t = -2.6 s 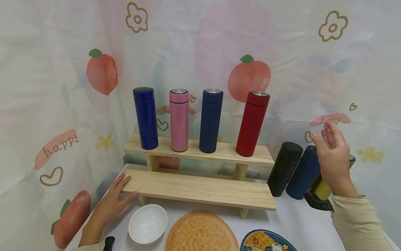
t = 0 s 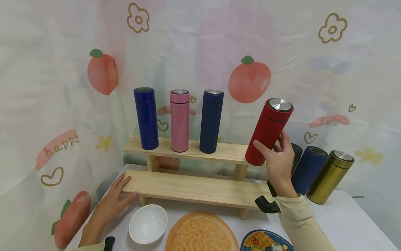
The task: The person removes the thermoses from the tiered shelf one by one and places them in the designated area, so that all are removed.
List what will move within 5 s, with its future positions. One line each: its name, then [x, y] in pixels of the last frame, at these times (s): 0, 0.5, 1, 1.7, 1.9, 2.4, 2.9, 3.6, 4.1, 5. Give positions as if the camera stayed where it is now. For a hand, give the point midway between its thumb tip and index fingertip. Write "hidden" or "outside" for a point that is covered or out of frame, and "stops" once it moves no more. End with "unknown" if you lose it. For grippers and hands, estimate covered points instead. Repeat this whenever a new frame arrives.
red thermos: [269, 132] [283, 142] [294, 156] [300, 168] [300, 172] [295, 177] [292, 182] stops
right hand: [272, 133] [285, 144] [296, 155] [304, 165] [305, 169] [300, 175] [298, 180] [296, 181] [295, 182] [303, 173]

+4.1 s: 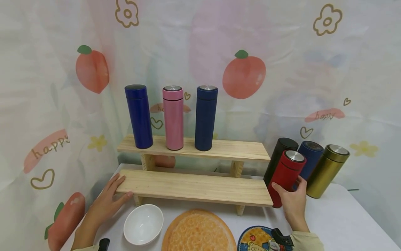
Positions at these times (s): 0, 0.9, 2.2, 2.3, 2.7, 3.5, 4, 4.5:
right hand: [292, 178] [299, 169] [302, 161] [298, 161] [274, 164] [242, 156] [233, 138] [225, 124]

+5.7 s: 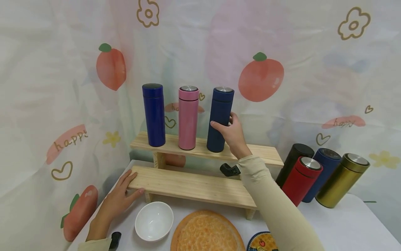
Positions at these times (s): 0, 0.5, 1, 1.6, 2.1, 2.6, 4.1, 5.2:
matte navy thermos with silver top: [220, 120] [223, 121] [229, 124] [237, 133] [243, 146] [249, 160] [274, 176] [316, 175]
right hand: [227, 116] [227, 118] [233, 122] [240, 132] [247, 143] [255, 156] [280, 169] [321, 169]

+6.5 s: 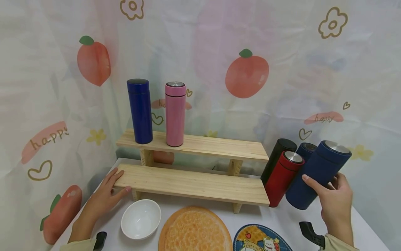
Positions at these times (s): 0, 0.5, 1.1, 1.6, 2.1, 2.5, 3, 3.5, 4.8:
matte navy thermos with silver top: [318, 175] [318, 179] [309, 183] [306, 184] [306, 183] [306, 183] [306, 184] [306, 183] [312, 180]
right hand: [324, 168] [324, 173] [315, 177] [312, 179] [310, 178] [310, 177] [309, 178] [319, 172] [322, 159]

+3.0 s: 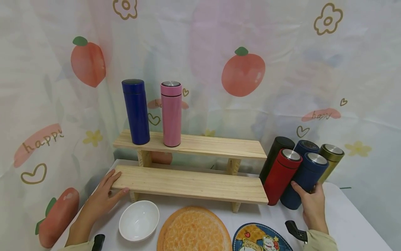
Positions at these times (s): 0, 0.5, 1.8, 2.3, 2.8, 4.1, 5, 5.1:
right hand: [307, 176] [318, 169] [320, 156] [298, 156] [278, 157] [248, 163] [215, 162] [211, 161]

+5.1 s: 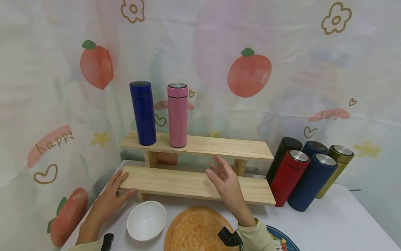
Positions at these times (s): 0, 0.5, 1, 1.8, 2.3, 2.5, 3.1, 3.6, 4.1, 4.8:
pink thermos: [178, 116] [178, 116] [178, 116] [178, 116] [178, 116] [178, 116] [178, 117] [182, 118] [185, 122] [197, 132]
right hand: [218, 162] [204, 151] [201, 140] [198, 120] [195, 112] [193, 111] [184, 115] [188, 118] [190, 122] [201, 134]

